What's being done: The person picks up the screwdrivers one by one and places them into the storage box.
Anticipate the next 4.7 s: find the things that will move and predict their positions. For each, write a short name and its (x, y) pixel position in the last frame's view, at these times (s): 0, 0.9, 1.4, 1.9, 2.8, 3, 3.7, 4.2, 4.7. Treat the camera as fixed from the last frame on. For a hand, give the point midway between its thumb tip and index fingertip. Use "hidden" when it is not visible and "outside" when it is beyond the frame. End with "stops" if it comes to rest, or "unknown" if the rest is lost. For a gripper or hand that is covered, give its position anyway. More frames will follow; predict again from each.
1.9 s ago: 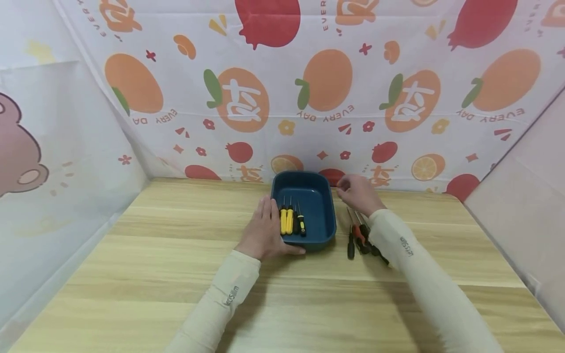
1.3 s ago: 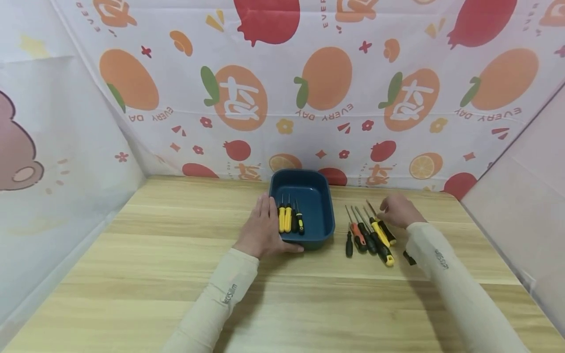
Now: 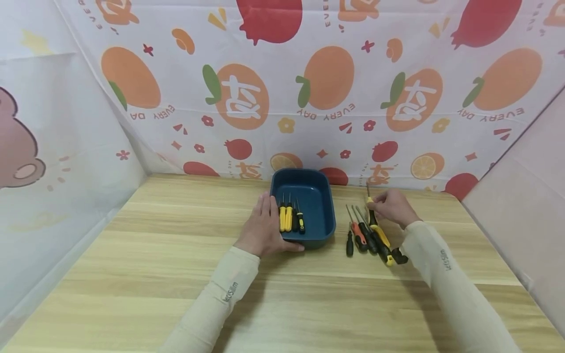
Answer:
black and yellow patterned screwdriver: (372, 213) (314, 204) (310, 221) (308, 223) (307, 219) stops
yellow-handled screwdriver: (381, 234) (381, 234) (381, 234) (381, 234) (381, 234) (381, 234) (381, 231) (376, 218) (353, 207)
right hand: (356, 205) (299, 195) (290, 212) (290, 214) (327, 187) (348, 198) (361, 225) (357, 207) (336, 194)

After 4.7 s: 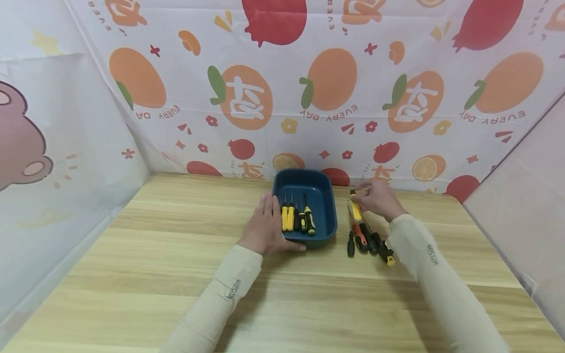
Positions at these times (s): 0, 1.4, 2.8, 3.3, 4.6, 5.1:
yellow-handled screwdriver: (356, 208) (317, 218) stops
large black screwdriver with yellow end: (383, 249) (383, 249) (383, 249) (383, 249) (373, 222) (342, 209)
right hand: (338, 195) (298, 211) (320, 192) (354, 217) (354, 209) (323, 196)

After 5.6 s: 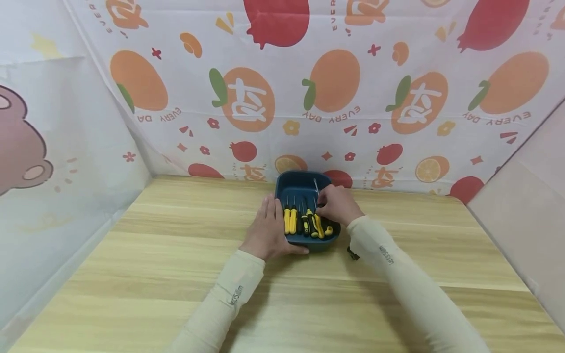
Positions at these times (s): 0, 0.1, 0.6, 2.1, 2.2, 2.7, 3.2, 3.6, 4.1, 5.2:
dark-handled screwdriver: (372, 239) (372, 239) (372, 239) (372, 239) (372, 239) (372, 239) (373, 240) (374, 241) (355, 214) (300, 223)
right hand: (302, 210) (302, 212) (299, 212) (329, 192) (337, 195) (349, 221) (349, 225) (352, 225) (335, 201) (283, 208)

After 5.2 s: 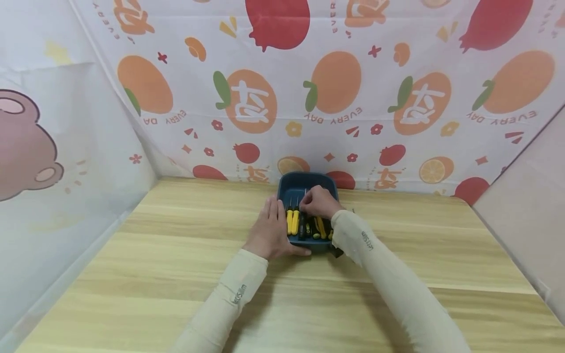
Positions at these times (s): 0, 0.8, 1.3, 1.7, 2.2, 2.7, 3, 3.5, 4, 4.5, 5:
orange and black screwdriver: (366, 239) (366, 239) (366, 239) (366, 239) (366, 241) (368, 237) (361, 222) (330, 213) (308, 221) stops
right hand: (286, 209) (281, 213) (296, 199) (339, 203) (345, 229) (348, 228) (342, 210) (311, 199) (289, 211) (287, 212) (291, 208)

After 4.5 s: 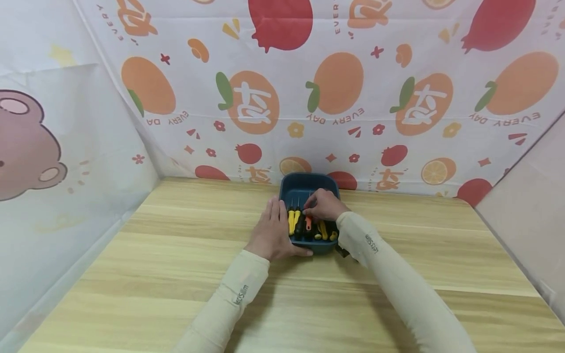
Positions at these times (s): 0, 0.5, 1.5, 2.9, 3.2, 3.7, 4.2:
small black screwdriver: (359, 251) (359, 251) (359, 251) (367, 238) (355, 221) (324, 222) hidden
right hand: (289, 212) (293, 208) (345, 209) (347, 227) (335, 207) (305, 210) unknown

